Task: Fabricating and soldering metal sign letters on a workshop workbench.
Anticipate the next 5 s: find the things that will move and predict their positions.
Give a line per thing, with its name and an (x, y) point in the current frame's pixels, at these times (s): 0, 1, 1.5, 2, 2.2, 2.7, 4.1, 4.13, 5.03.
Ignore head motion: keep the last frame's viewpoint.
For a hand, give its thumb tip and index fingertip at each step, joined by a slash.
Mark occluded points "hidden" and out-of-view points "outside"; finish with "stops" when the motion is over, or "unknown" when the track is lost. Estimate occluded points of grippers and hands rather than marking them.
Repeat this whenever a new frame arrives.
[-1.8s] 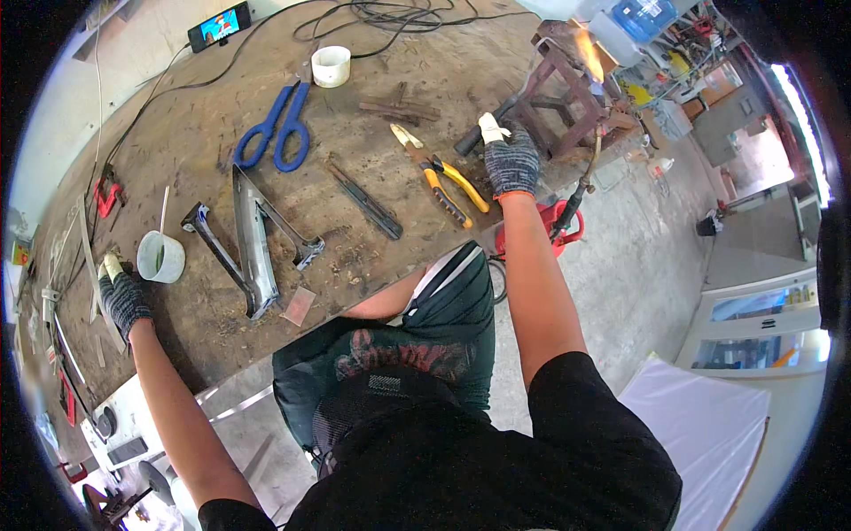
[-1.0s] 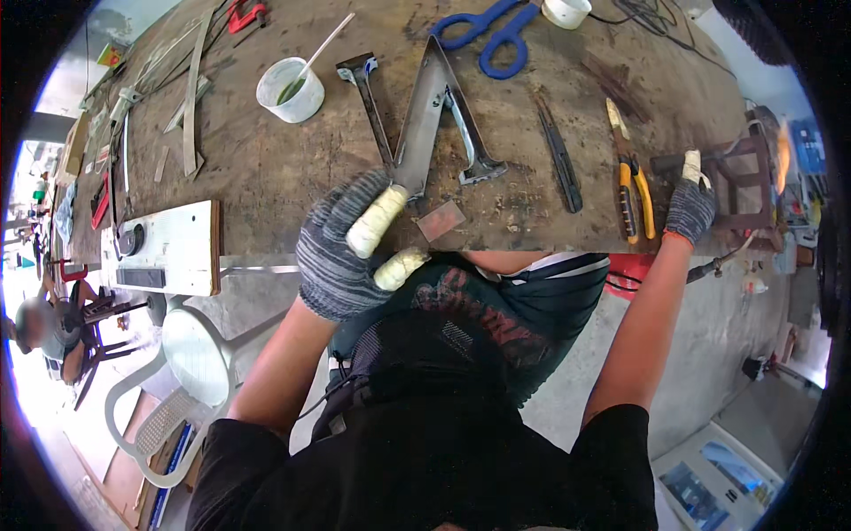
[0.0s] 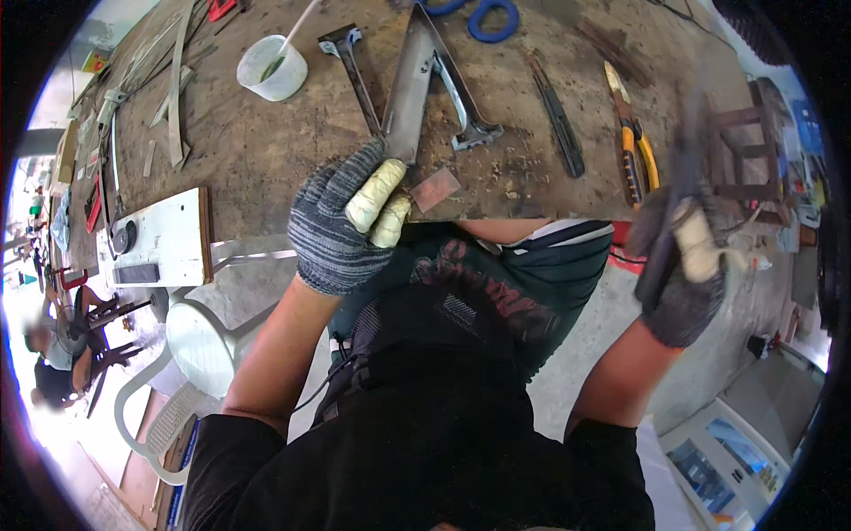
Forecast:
soldering iron with dark handle: (681, 186) (454, 195) (452, 195) (450, 195) (450, 196) (452, 199) (450, 177) stops
right hand: (696, 225)/(672, 188) (477, 290)/(483, 221) (477, 277)/(464, 232) (465, 286)/(458, 264) (468, 288)/(463, 267) (465, 287)/(463, 264) (472, 250)/(458, 235) (473, 249)/(460, 232) (461, 262)/(455, 239)

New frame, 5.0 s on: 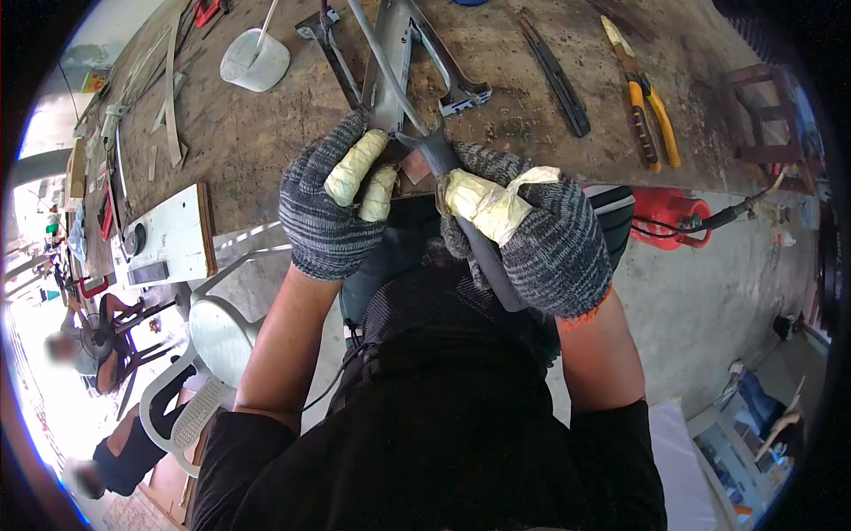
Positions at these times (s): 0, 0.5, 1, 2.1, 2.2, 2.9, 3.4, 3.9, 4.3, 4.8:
soldering iron with dark handle: (428, 139) (425, 142) (437, 162) (430, 170) (434, 174) (438, 183) (434, 172) (437, 182) (467, 161) hidden
left hand: (387, 168)/(384, 137) (386, 168)/(383, 138) (386, 167)/(383, 138) (384, 168)/(380, 137) (386, 168)/(383, 137) (387, 167)/(382, 135) (372, 159)/(377, 130) (373, 159)/(377, 128) (381, 166)/(377, 134) (362, 163)/(367, 136)
right hand: (452, 234)/(444, 210) (457, 225)/(450, 203) (468, 247)/(456, 220) (452, 262)/(448, 219) (451, 261)/(447, 216) (455, 264)/(448, 219) (461, 259)/(447, 232) (458, 266)/(454, 238) (541, 254)/(486, 199) (721, 137)/(708, 114)

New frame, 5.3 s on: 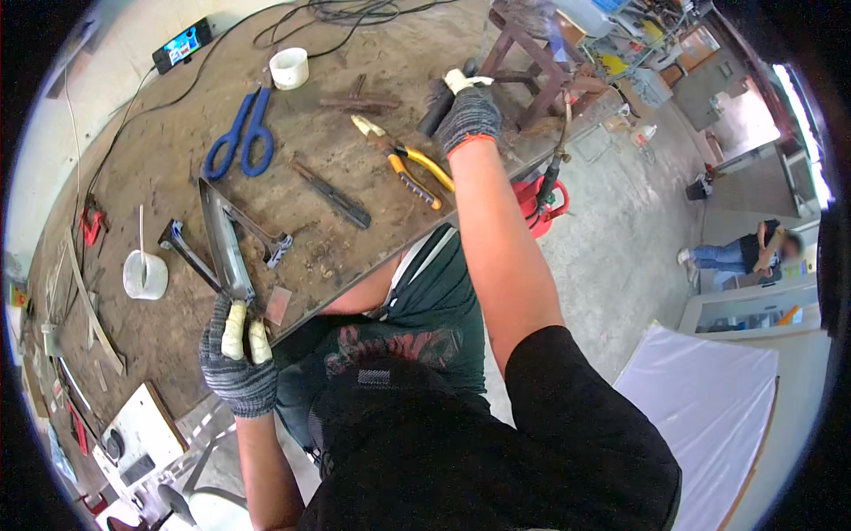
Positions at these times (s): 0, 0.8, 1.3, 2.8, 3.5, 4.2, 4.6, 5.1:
soldering iron with dark handle: (459, 82) (439, 86) (400, 109) stops
thin white flux brush: (142, 239) (142, 239) (142, 239) (224, 213) (202, 252) hidden hidden (154, 281)
translucent plastic cup of green flux: (145, 275) (145, 275) (145, 275) (158, 298) (156, 300) (156, 300) (156, 299) (164, 295)
metal letter N: (223, 243) (223, 239) (209, 253) (224, 293) stops
left hand: (247, 324)/(236, 303) (248, 323)/(238, 302) (265, 328)/(244, 307) (184, 297)/(128, 292) (180, 301)/(126, 293) (178, 298)/(126, 293) (178, 298)/(125, 292) (191, 302)/(132, 287)
right hand: (444, 69)/(448, 73) (445, 76)/(448, 80) (502, 102)/(490, 101) (237, 225)/(225, 206) (210, 257)/(206, 229) (155, 242)/(182, 220) (157, 243)/(178, 215) (130, 281)/(148, 252)

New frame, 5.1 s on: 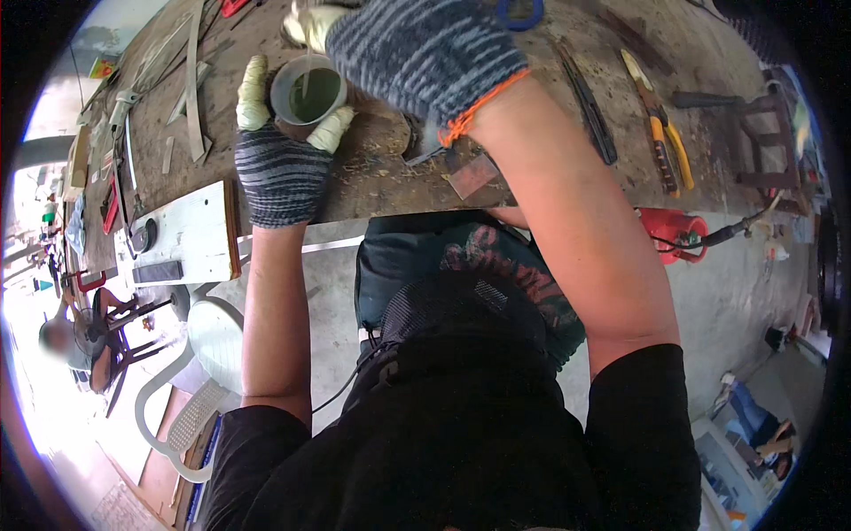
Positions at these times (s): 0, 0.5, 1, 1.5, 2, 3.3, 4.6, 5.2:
thin white flux brush: (307, 69) (383, 41) hidden hidden hidden (281, 67) stops
translucent plastic cup of green flux: (308, 93) (301, 94) (298, 95) (308, 89) (296, 96) (272, 95) stops
left hand: (341, 115)/(265, 68) (340, 117)/(265, 64) (332, 116)/(255, 68) (328, 119)/(252, 71) (330, 117)/(255, 69) (336, 182)/(285, 145) (343, 184)/(298, 144) (342, 184)/(304, 148)
right hand: (286, 46)/(329, 26) outside (365, 31)/(408, 27) (339, 3)/(386, 9) (366, 14)/(408, 7) outside outside outside

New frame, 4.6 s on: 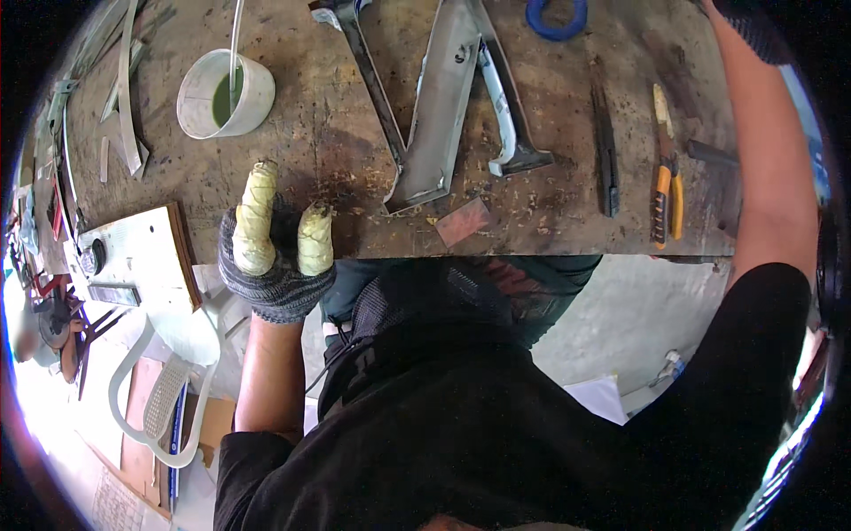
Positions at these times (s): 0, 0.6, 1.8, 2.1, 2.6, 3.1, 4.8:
dark flat metal tongs: (604, 139) (604, 139) (604, 139) hidden hidden hidden (417, 194)
left hand: (315, 208)/(259, 166) (314, 207)/(267, 169) (316, 196)/(272, 156) (311, 185)/(269, 149) (318, 185)/(276, 150) (314, 183)/(272, 149) (303, 188)/(266, 149)
right hand: outside outside (438, 33)/(434, 29) (420, 61)/(433, 50) (410, 69)/(442, 59) (438, 55)/(452, 41) (425, 302)/(435, 232)

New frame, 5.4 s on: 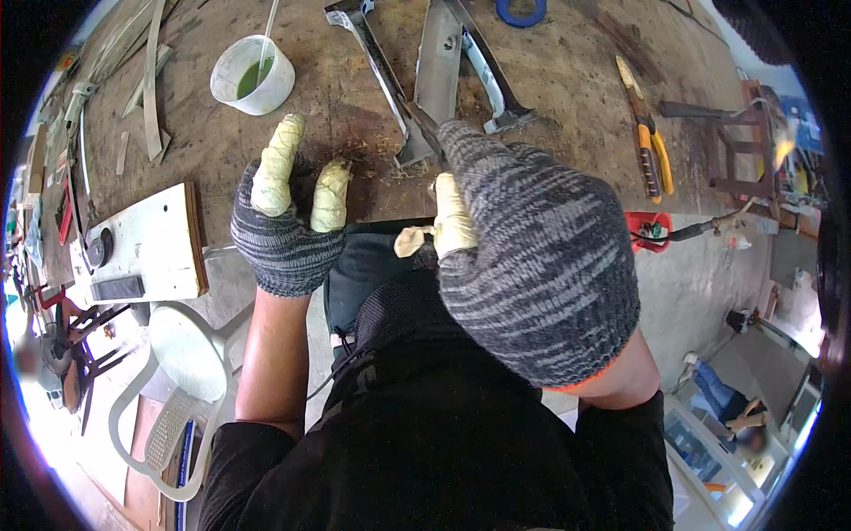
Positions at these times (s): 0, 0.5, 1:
dark flat metal tongs: (423, 126) (618, 90) (606, 92)
left hand: (336, 167)/(297, 121) (327, 166)/(294, 119) (346, 173)/(331, 130)
right hand: (446, 224)/(451, 164) (629, 163)/(645, 135) (631, 130)/(636, 130)

